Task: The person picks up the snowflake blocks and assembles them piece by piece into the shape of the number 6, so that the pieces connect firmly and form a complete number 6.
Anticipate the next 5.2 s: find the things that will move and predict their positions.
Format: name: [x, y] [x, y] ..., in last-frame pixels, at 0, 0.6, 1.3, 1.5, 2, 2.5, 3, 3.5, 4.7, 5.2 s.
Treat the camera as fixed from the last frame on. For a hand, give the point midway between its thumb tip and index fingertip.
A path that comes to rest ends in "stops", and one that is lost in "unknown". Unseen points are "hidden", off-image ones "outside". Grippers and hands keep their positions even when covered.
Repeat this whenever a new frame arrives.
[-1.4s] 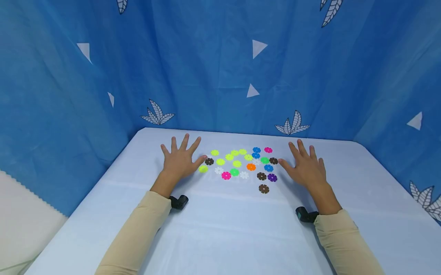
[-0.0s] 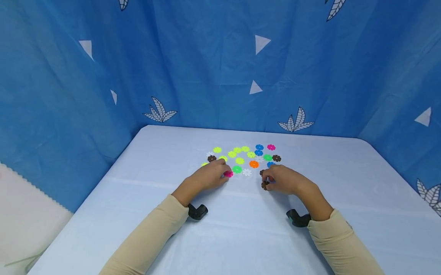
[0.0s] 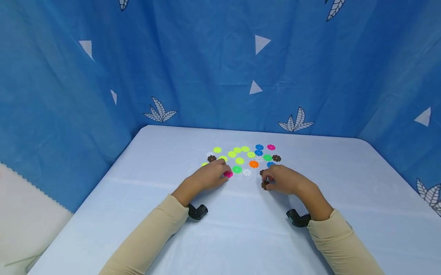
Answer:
pink snowflake block: [229, 174] [227, 177] [237, 183] [238, 183] [239, 186] [239, 188] [239, 188] [239, 188] [234, 187] [235, 187]
brown snowflake block: [265, 186] [261, 183] [250, 181] [249, 182] [245, 183] [244, 185] [244, 185] [243, 185] [241, 179] [242, 180]
purple snowflake block: [276, 174] [276, 174] [276, 174] [276, 174] [276, 174] [276, 174] [276, 174] [276, 174] [273, 173] [250, 178]
left hand: [229, 179] [228, 179] [235, 181] [236, 182] [238, 185] stops
right hand: [264, 190] [261, 184] [252, 185] [250, 186] [246, 187] [244, 189] [244, 189] [243, 188] [272, 177] [252, 177]

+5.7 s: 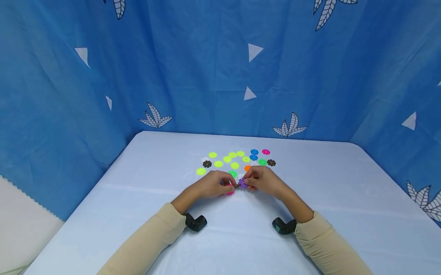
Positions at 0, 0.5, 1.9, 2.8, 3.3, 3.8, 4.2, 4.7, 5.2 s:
brown snowflake block: [259, 178] [259, 178] [259, 178] [254, 180] [246, 183] [244, 183] stops
right hand: [245, 183] [244, 183] [261, 172] [256, 180] [247, 183] [246, 185] [244, 187] stops

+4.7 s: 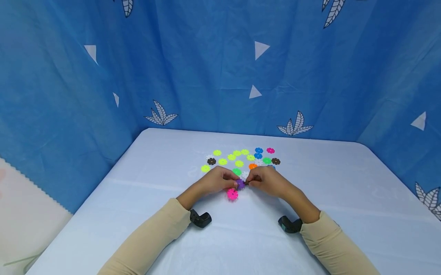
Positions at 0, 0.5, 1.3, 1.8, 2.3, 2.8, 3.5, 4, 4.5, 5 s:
pink snowflake block: [232, 195] [232, 194] [231, 195] [236, 198] [236, 198] [236, 200] [236, 208] [233, 206] [233, 205] [238, 207]
brown snowflake block: hidden hidden hidden [236, 192] [236, 192] [237, 193] [236, 201] stops
purple snowflake block: [240, 184] [240, 184] [239, 184] [237, 185] [238, 186] [238, 187] [237, 196] stops
white snowflake block: [245, 175] [245, 175] [245, 175] [245, 175] [251, 179] [251, 181] [249, 185] [248, 186] [247, 186] [245, 183]
right hand: [248, 187] [247, 186] [247, 182] [251, 183] [252, 178] [251, 178] [249, 181] [249, 183] [248, 185] [268, 169]

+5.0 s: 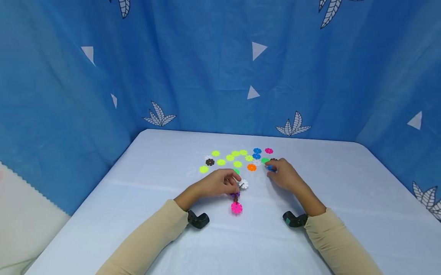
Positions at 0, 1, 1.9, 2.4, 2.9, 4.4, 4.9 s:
pink snowflake block: [236, 208] [235, 208] [234, 208] [238, 212] [235, 211] [246, 210] [247, 209]
blue snowflake block: [270, 168] [253, 184] [250, 184] [246, 183] [245, 184] [243, 181] [243, 180]
brown snowflake block: [274, 160] [274, 160] [274, 160] [274, 160] [274, 160] [274, 163] [257, 172]
right hand: [267, 170] [256, 186] [251, 186] [250, 186] [248, 187] [277, 164] [259, 172]

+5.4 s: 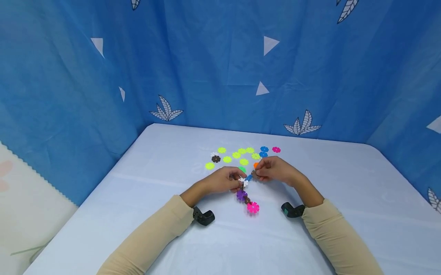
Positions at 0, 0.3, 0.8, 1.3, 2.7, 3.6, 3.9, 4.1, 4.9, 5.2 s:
pink snowflake block: [253, 208] [249, 207] [250, 209] [248, 208] [251, 210] [252, 211] [255, 214] [255, 213] [255, 215] [249, 217]
brown snowflake block: [247, 201] [244, 200] [245, 201] [243, 202] [245, 203] [246, 205] [248, 207] [248, 207] [247, 209] [242, 210]
purple snowflake block: [242, 196] [239, 195] [240, 196] [238, 196] [240, 197] [239, 199] [241, 202] [240, 203] [239, 205] [236, 204]
brown snowflake block: [243, 189] [241, 188] [241, 189] [240, 190] [240, 190] [240, 191] [241, 194] [239, 195] [238, 197] [235, 196]
white snowflake block: [244, 183] [243, 182] [243, 183] [243, 185] [243, 185] [242, 186] [239, 187] [238, 188] stops
blue snowflake block: [249, 179] [249, 178] [249, 179] [248, 180] [247, 179] [246, 181] [244, 182] [243, 183] stops
brown snowflake block: [254, 175] [254, 174] [254, 175] [252, 177] [251, 176] [250, 177] [247, 178] stops
orange snowflake block: [256, 165] [256, 165] [256, 165] [256, 165] [258, 166] [257, 177] [255, 178] [253, 178] [251, 180] [250, 181]
right hand: [256, 173] [256, 174] [255, 175] [254, 177] [260, 169] [260, 180] [257, 180] [255, 181] [254, 183] [253, 184]

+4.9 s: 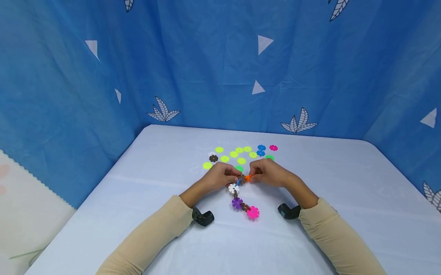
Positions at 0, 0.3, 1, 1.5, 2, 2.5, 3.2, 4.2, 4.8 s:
green snowflake block: [269, 157] [269, 157] [269, 159] [274, 166] [264, 177] [255, 178] [253, 177] stops
right hand: [252, 182] [251, 182] [272, 164] [274, 168] [265, 177] [256, 176] [255, 176] [253, 178] [252, 179]

